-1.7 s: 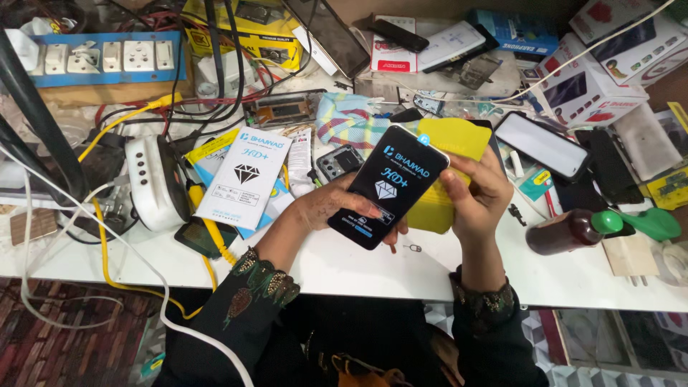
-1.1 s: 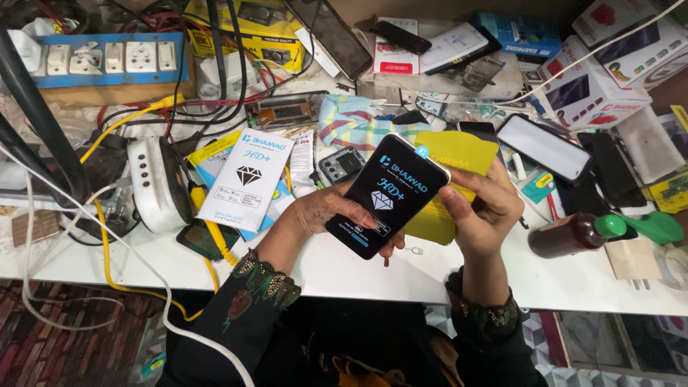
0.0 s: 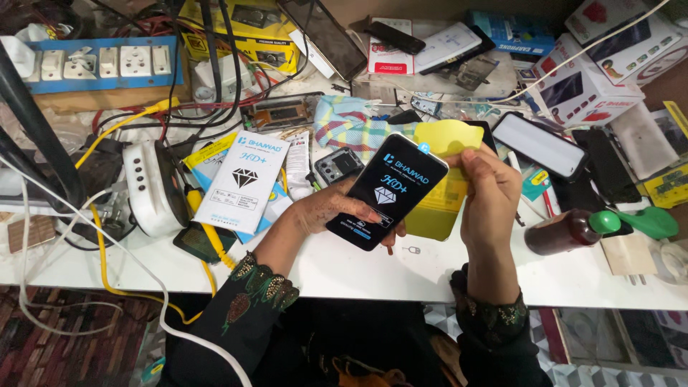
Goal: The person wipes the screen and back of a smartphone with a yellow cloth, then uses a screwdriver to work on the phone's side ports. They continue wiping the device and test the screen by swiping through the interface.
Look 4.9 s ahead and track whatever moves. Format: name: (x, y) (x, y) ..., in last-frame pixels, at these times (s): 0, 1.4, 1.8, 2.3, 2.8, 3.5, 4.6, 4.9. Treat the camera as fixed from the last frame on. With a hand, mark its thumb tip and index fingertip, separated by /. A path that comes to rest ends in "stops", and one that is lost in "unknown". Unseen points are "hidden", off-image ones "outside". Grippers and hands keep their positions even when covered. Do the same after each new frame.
smartphone with pale frame: (387, 192) (367, 187) (386, 206) (388, 202) (390, 196) (392, 203) (379, 186) (380, 188)
printed glass screen protector: (387, 192) (370, 149) (429, 193) (390, 201) (390, 196) (392, 203) (379, 186) (380, 188)
yellow sheet: (444, 181) (399, 226) (488, 210) (448, 188) (516, 217) (531, 259) (462, 171) (460, 170)
left hand: (368, 219)/(401, 202) (380, 189)/(390, 143) (382, 226)/(406, 203) (392, 202)/(409, 198) (391, 207)/(409, 194) (396, 218)/(411, 202) (384, 186)/(397, 166) (383, 190)/(398, 170)
right hand: (472, 157)/(450, 166) (416, 182)/(404, 185) (483, 150)/(478, 157) (415, 136)/(420, 140) (524, 191)/(525, 174) (438, 223)/(439, 173) (437, 157)/(436, 153) (434, 155)/(431, 154)

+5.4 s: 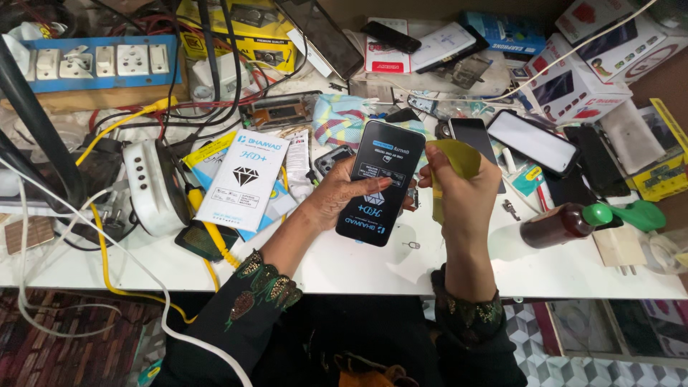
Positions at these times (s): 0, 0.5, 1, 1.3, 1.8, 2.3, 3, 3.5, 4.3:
smartphone with pale frame: (381, 184) (377, 180) (361, 170) (362, 171) (358, 170) (362, 170) (369, 182) (379, 196) (379, 202)
printed glass screen protector: (381, 184) (377, 180) (361, 170) (362, 171) (358, 170) (362, 170) (369, 182) (379, 196) (379, 202)
yellow sheet: (455, 164) (453, 156) (415, 160) (415, 162) (415, 162) (437, 160) (447, 163) (454, 179) (395, 235)
left hand: (386, 183)/(395, 167) (388, 176)/(391, 159) (372, 159)/(373, 149) (369, 157)/(370, 147) (344, 137)/(377, 147) (326, 131)/(380, 138) (335, 139)/(391, 149) (350, 149)/(409, 163) (360, 166)/(400, 176)
right hand: (431, 150)/(428, 148) (432, 141)/(427, 141) (412, 154)/(410, 135) (414, 154)/(412, 136) (411, 147)/(408, 131) (425, 143)/(424, 131) (435, 145)/(432, 135) (432, 167)/(430, 163) (372, 242)/(413, 162)

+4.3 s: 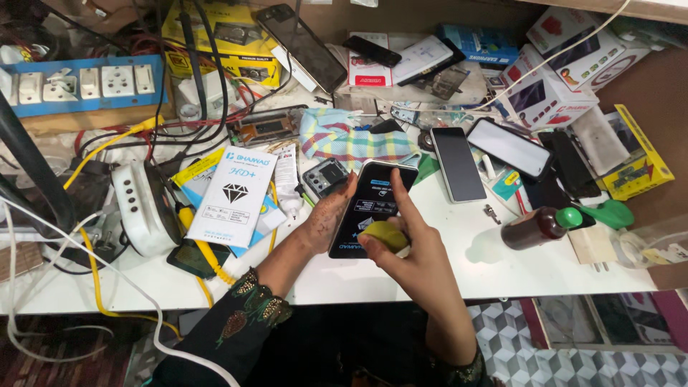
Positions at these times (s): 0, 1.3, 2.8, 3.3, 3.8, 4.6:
yellow sheet: (385, 236) (446, 203) (425, 165) (417, 168) (411, 168) (408, 172)
left hand: (350, 175)/(387, 183) (343, 163)/(389, 172) (333, 155)/(386, 165) (333, 155)/(389, 168) (334, 155)/(385, 168) (330, 153)/(383, 170)
right hand: (364, 244)/(398, 169) (420, 193)/(422, 182) (406, 156)/(400, 156) (403, 156)/(402, 151) (399, 158)/(398, 155) (393, 162)/(392, 159)

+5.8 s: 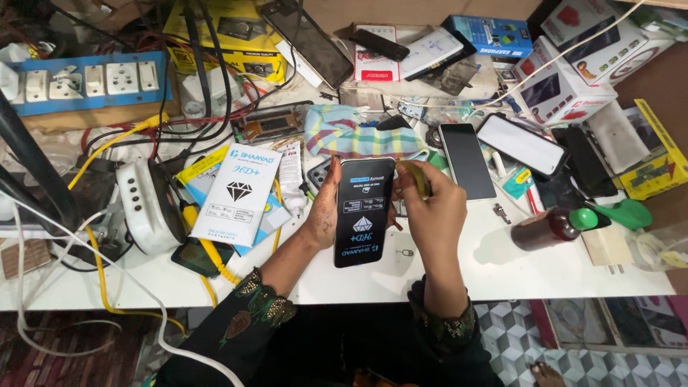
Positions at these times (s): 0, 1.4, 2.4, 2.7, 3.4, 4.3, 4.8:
smartphone with pale frame: (364, 212) (368, 221) (368, 225) (367, 227) (367, 225) (363, 215) (356, 218)
printed glass screen protector: (364, 212) (368, 221) (368, 225) (367, 227) (367, 225) (363, 215) (356, 218)
yellow sheet: (416, 180) (439, 190) (425, 196) (466, 201) (472, 200) (435, 187) (432, 195)
left hand: (330, 158)/(389, 173) (342, 169)/(398, 182) (351, 173)/(400, 188) (350, 171)/(401, 190) (349, 173)/(397, 194) (333, 150)/(393, 163) (313, 146)/(385, 163)
right hand: (403, 171)/(402, 164) (414, 174)/(413, 168) (417, 176)/(411, 174) (417, 183)/(406, 175) (404, 191)/(403, 174) (430, 175)/(421, 159) (406, 178)/(408, 170)

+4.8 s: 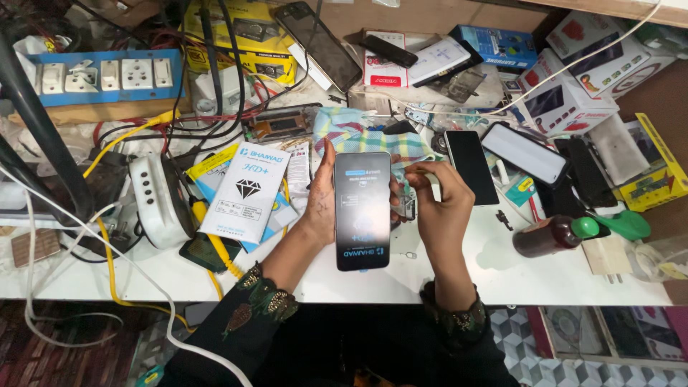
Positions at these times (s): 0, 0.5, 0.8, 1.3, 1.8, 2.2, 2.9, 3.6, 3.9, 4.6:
smartphone with pale frame: (362, 211) (379, 170) (378, 170) (385, 159) (395, 160) stops
printed glass screen protector: (362, 211) (379, 170) (378, 173) (382, 165) hidden hidden hidden hidden hidden hidden
yellow sheet: (436, 190) (454, 157) (450, 163) (447, 178) (442, 178) (441, 178) (435, 183) (431, 184) stops
left hand: (324, 140)/(393, 159) (372, 103)/(415, 125) (380, 119)/(418, 131) (383, 153)/(412, 131) (400, 162)/(426, 133) (401, 165)/(427, 130) (403, 163)/(426, 133) (402, 162)/(426, 141) (400, 162)/(426, 140) (395, 162)/(424, 141)
right hand: (412, 174)/(414, 166) (433, 135)/(433, 131) (433, 138)/(433, 131) (429, 145)/(429, 141) (428, 151)/(427, 149) (430, 154)/(427, 151) (426, 158)/(423, 153) stops

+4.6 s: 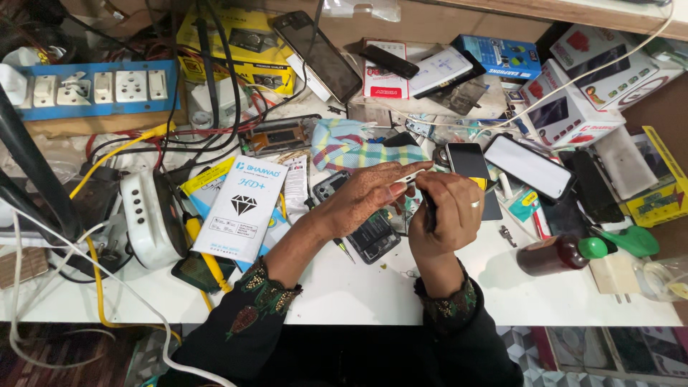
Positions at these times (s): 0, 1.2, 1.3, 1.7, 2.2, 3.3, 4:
smartphone with pale frame: (398, 185) (401, 184) (401, 183) (399, 181) (385, 186) (362, 190) (357, 191)
printed glass screen protector: hidden hidden hidden hidden (383, 191) (362, 190) (357, 191)
yellow sheet: (431, 212) (472, 194) (483, 189) (471, 182) (459, 179) (413, 181) (421, 182)
left hand: (396, 190)/(428, 164) (399, 188)/(430, 164) (399, 184)/(429, 163) (395, 178)/(422, 163) (388, 174)/(415, 162) (316, 128)/(376, 134) (307, 126)/(373, 142)
right hand: (428, 184)/(423, 179) (455, 166)/(456, 166) (464, 162)/(466, 160) (444, 160)/(446, 156) (437, 168)/(436, 157) (411, 174)/(404, 152) (412, 164)/(414, 158)

